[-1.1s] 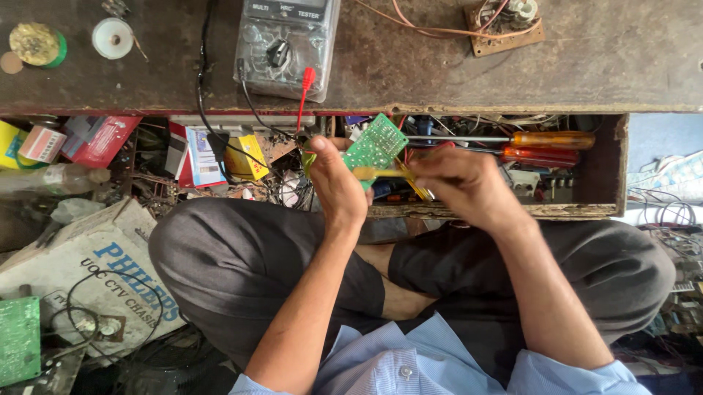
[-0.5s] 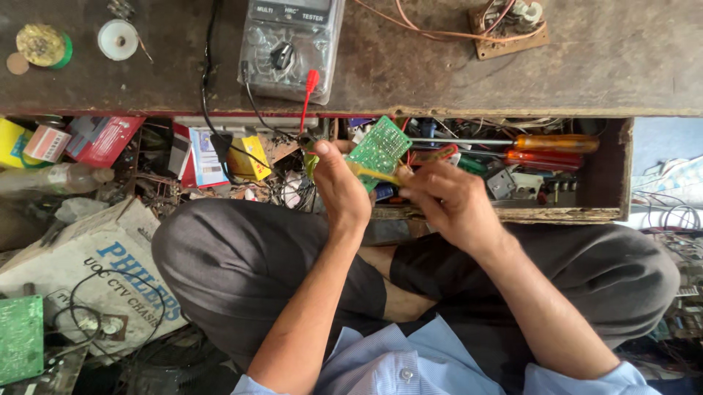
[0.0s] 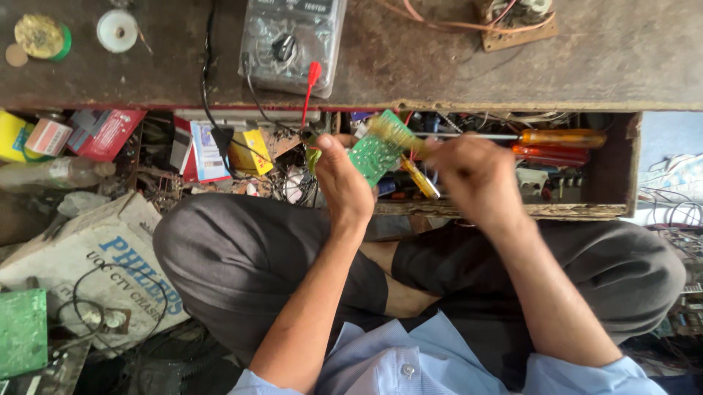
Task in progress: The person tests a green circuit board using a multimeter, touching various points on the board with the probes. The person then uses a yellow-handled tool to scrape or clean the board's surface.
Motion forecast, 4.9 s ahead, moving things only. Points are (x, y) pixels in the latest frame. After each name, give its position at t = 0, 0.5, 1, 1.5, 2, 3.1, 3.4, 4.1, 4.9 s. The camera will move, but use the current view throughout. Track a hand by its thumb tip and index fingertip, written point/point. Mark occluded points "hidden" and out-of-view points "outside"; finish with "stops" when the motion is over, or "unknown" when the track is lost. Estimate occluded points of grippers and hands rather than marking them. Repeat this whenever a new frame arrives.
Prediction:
small green and brown circuit board: (375, 150) (375, 150) (376, 150) (376, 149) (372, 152) (459, 178) (462, 180) (475, 171) (469, 170)
yellow toothbrush: (420, 146) (439, 146) (425, 164) (419, 183) (424, 145) (524, 153) (529, 155) (537, 158) (527, 157)
left hand: (322, 139)/(365, 153) (319, 139)/(360, 153) (318, 138)/(362, 152) (316, 137)/(359, 150) (316, 136)/(357, 148) (438, 181)/(447, 177) (441, 186)/(450, 182) (465, 196)/(476, 184) (463, 195)/(467, 164)
right hand: (438, 168)/(428, 168) (444, 173)/(441, 165) (441, 175)/(443, 168) (442, 184)/(437, 170) (440, 160)/(438, 143) (487, 167)/(476, 157) (492, 167)/(480, 158) (508, 170)/(500, 166) (501, 168)/(495, 164)

